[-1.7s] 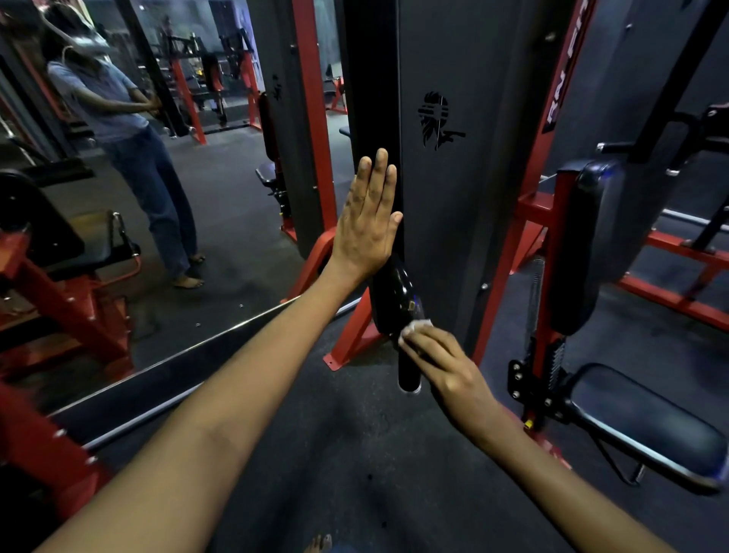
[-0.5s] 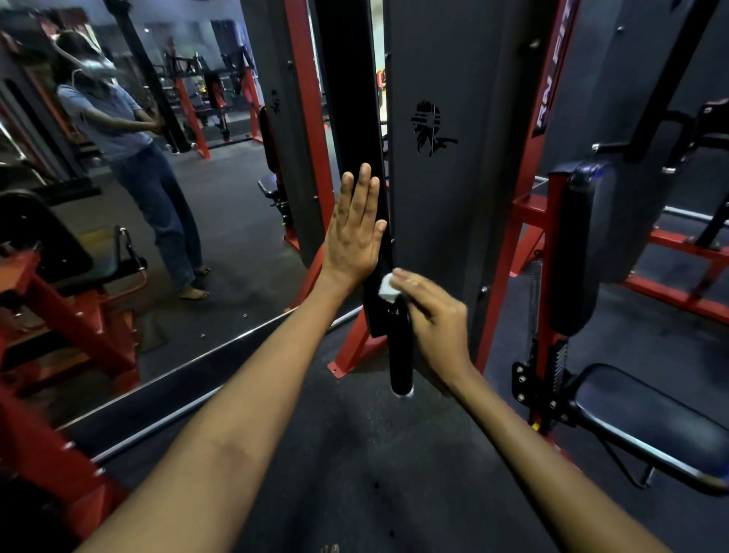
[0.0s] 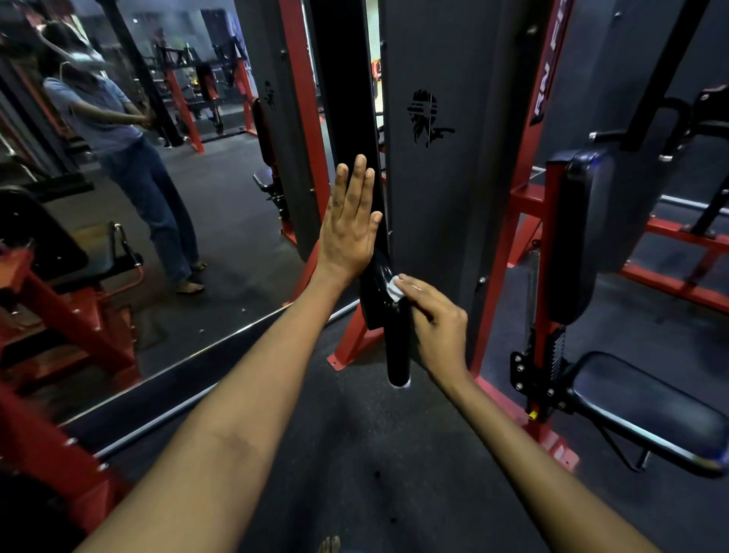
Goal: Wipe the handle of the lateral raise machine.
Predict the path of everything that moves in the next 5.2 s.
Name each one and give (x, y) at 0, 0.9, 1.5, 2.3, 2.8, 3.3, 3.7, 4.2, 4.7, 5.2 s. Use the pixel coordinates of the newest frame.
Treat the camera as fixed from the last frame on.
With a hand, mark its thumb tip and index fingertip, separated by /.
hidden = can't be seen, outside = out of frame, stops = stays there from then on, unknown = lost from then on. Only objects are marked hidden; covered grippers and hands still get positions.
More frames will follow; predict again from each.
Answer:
small white wipe: (394, 288) (410, 341) (392, 378) hidden hidden (407, 297) (423, 282) (425, 309) (405, 290) (415, 332)
left hand: (373, 206)/(365, 159) (372, 211)/(360, 167) (372, 212)/(359, 168) (372, 213)/(361, 171) (368, 215)/(358, 173) (368, 216)/(359, 174) (368, 216)/(359, 174) (368, 217)/(359, 176) (367, 220)/(359, 177) (369, 218)/(350, 175)
right hand: (412, 315)/(402, 290) (401, 366)/(395, 357) (389, 393)/(388, 373) (426, 401)/(417, 398) (411, 369)/(392, 358) (395, 300)/(384, 301) (430, 308)/(424, 281) (432, 331)/(422, 298) (400, 304)/(385, 294) (414, 334)/(396, 323)

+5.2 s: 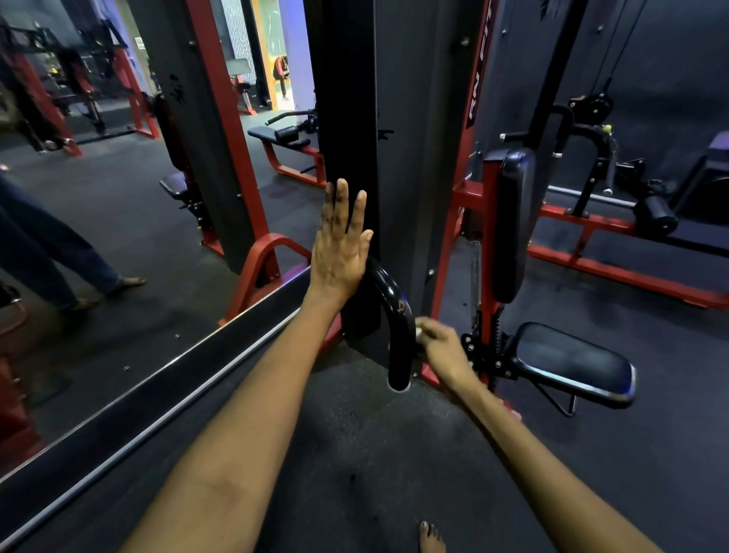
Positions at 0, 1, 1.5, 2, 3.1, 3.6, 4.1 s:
small white wipe: (418, 332) (407, 271) (430, 312) (480, 319) (503, 292) (411, 243) (319, 225)
left hand: (365, 224)/(356, 182) (373, 184)/(353, 139) (368, 201)/(359, 147) (418, 303)/(399, 281) (481, 301)/(460, 293) (407, 242)/(386, 242) (324, 215)/(307, 220)
right hand: (416, 334)/(400, 326) (399, 296)/(389, 272) (447, 332)/(436, 298) (496, 323)/(483, 317) (510, 284)/(499, 282) (412, 238)/(408, 241) (322, 226)/(320, 229)

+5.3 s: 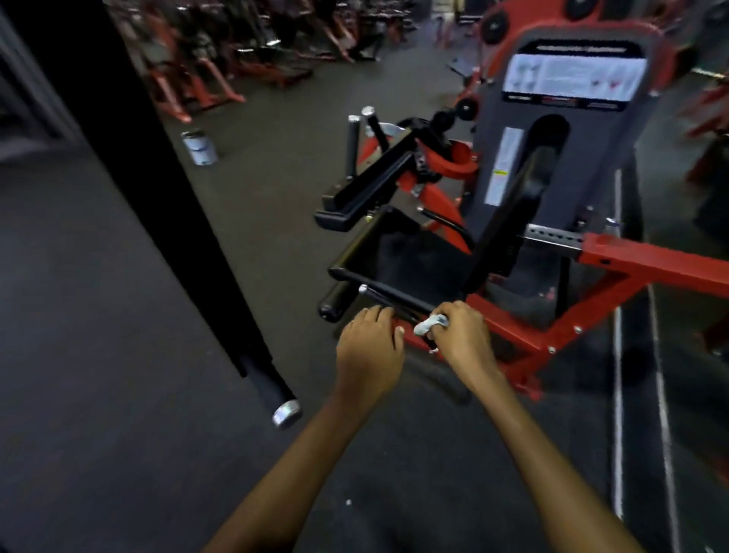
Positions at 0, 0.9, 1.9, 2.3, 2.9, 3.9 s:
small white wipe: (429, 325) (246, 352) (252, 387) (257, 381) (305, 353) (281, 360)
left hand: (400, 329)/(394, 325) (197, 261)/(129, 220) (195, 264)/(134, 226) (202, 259)/(132, 229) (203, 259)/(137, 230) (204, 263)/(142, 231)
right hand: (432, 327)/(431, 325) (250, 364)/(255, 353) (272, 407)/(261, 409) (286, 385)/(275, 386) (305, 355)/(296, 349) (286, 374)/(283, 362)

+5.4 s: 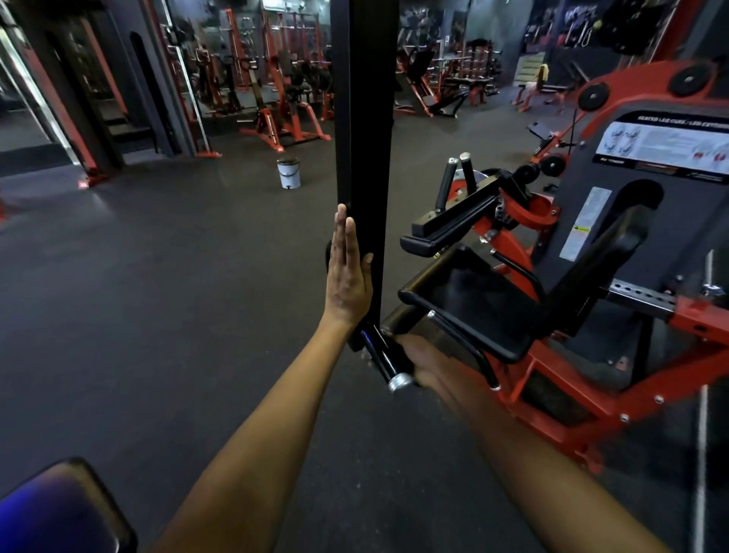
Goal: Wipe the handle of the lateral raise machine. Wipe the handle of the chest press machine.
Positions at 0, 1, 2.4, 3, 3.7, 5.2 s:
small white wipe: (367, 356) (488, 274) (334, 186) (197, 177) outside hidden
left hand: (362, 246)/(344, 209) (460, 285)/(444, 275) (323, 190)/(311, 192) (186, 185)/(172, 188) outside unknown
right hand: (383, 335)/(371, 342) (503, 275)/(493, 273) (336, 181)/(332, 181) (197, 170)/(196, 173) outside unknown

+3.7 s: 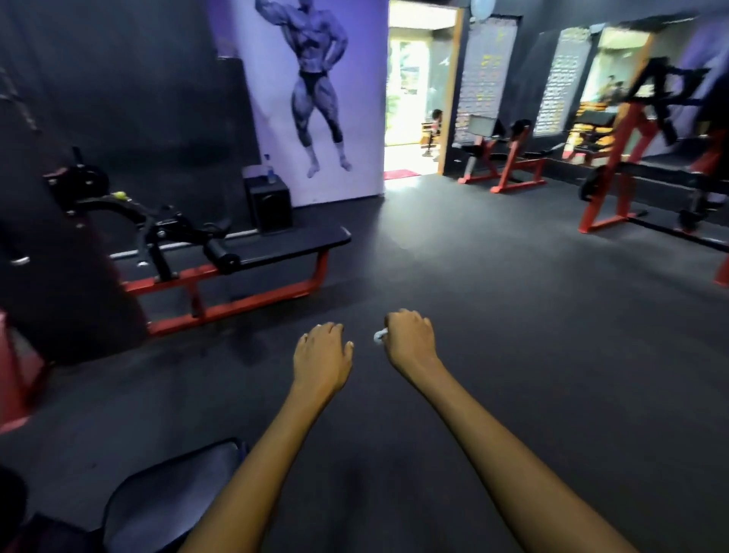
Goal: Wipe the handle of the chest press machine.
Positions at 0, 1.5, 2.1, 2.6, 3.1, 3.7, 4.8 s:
small white wipe: (380, 335) (93, 219) outside outside outside outside outside
left hand: (347, 335)/(338, 319) (66, 228)/(41, 223) outside outside outside outside outside
right hand: (379, 327)/(388, 326) (97, 214)/(94, 217) outside outside outside outside outside

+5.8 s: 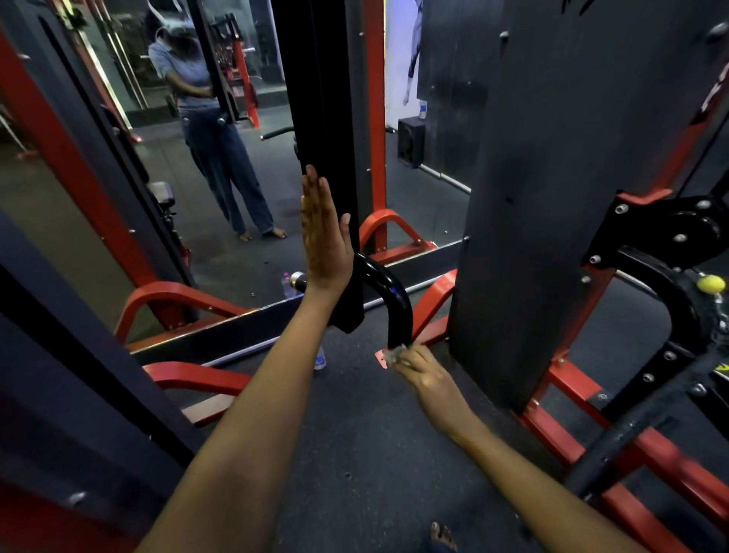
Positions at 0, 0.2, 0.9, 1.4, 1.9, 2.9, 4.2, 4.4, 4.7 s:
small white wipe: (394, 356) (427, 304) (410, 326) (404, 293) (396, 249) (389, 357) (412, 311) (397, 280) (369, 253)
left hand: (341, 206)/(313, 170) (340, 206)/(314, 171) (338, 210)/(311, 174) (335, 210)/(309, 175) (335, 210)/(309, 173) (340, 209)/(314, 172) (335, 214)/(310, 177) (339, 213)/(311, 178) (349, 199)/(323, 158)
right hand: (404, 364)/(397, 355) (427, 317)/(418, 296) (409, 339)/(391, 340) (414, 317)/(402, 318) (405, 260)/(399, 246) (392, 387)/(387, 369) (412, 315)/(393, 310) (410, 302)/(391, 289) (390, 269)/(369, 251)

